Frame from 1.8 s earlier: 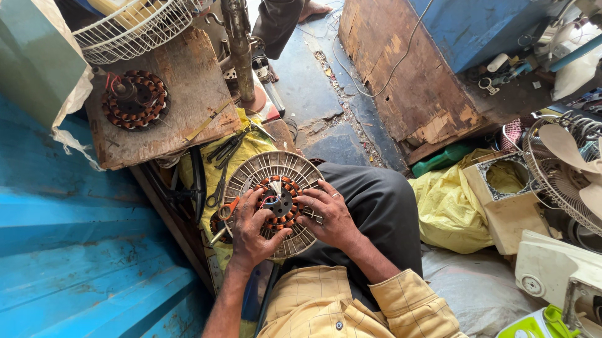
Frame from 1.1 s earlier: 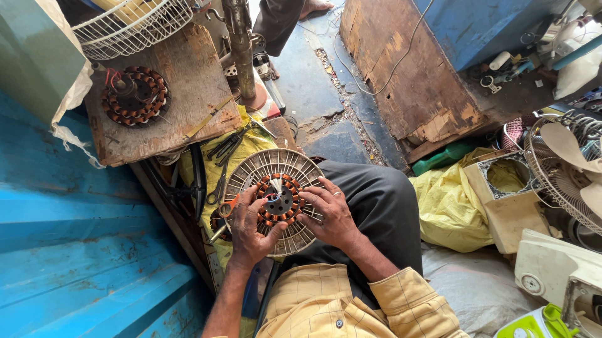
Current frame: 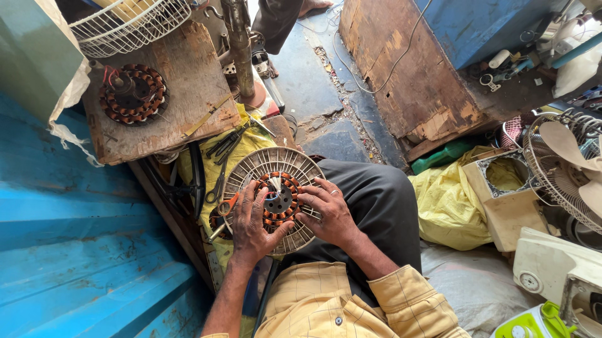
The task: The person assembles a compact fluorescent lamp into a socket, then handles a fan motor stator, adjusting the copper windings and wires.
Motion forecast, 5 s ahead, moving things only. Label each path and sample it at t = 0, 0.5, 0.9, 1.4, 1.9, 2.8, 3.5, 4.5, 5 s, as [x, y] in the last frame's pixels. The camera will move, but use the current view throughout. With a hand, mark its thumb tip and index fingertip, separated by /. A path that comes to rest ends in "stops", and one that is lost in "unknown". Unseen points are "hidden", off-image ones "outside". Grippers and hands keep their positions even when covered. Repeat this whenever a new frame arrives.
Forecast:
left hand: [299, 219]/[268, 179] [299, 219]/[268, 178] [299, 219]/[268, 179] [298, 220]/[268, 180] [298, 220]/[268, 180] [299, 220]/[269, 180] [299, 219]/[268, 179] [233, 217]/[224, 195] [254, 223]/[235, 195]

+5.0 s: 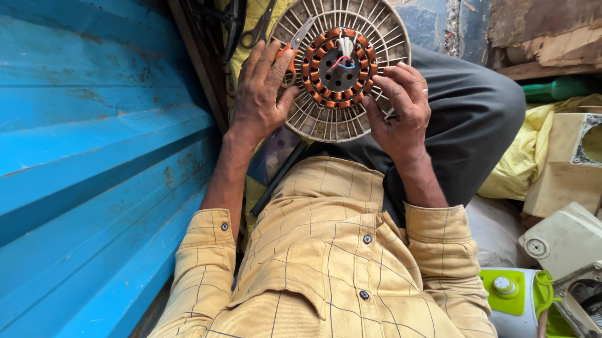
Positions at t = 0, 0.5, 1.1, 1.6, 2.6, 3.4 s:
orange-handled scissors: [289, 52] [322, 101] [421, 106] [414, 101] stops
left hand: [300, 86]/[292, 39] [331, 129]/[312, 91] [319, 105]/[312, 84] [357, 69]/[346, 53] [352, 71]/[356, 59] outside/[349, 12]
right hand: [364, 97]/[377, 78] [365, 117]/[375, 82] [433, 93]/[421, 88] [409, 85]/[412, 71] [406, 91]/[411, 71] [406, 77]/[410, 54]

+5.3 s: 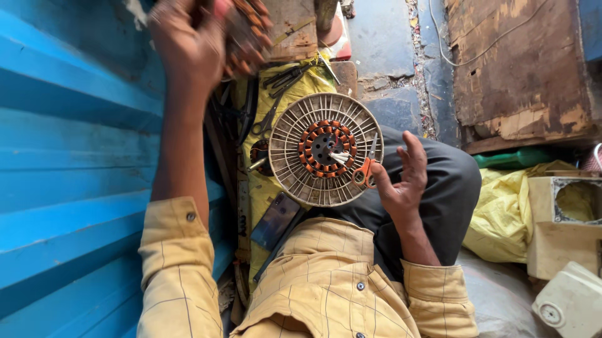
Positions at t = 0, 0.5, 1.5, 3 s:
copper-wound stator with red wires: [240, 33] [399, 243] [431, 278] [554, 151]
left hand: outside [397, 251]/[414, 244] [278, 221]/[270, 196] [343, 245]/[327, 238]
right hand: [371, 159]/[408, 125] [437, 249]/[410, 186] [481, 297]/[442, 232] outside/[513, 123]

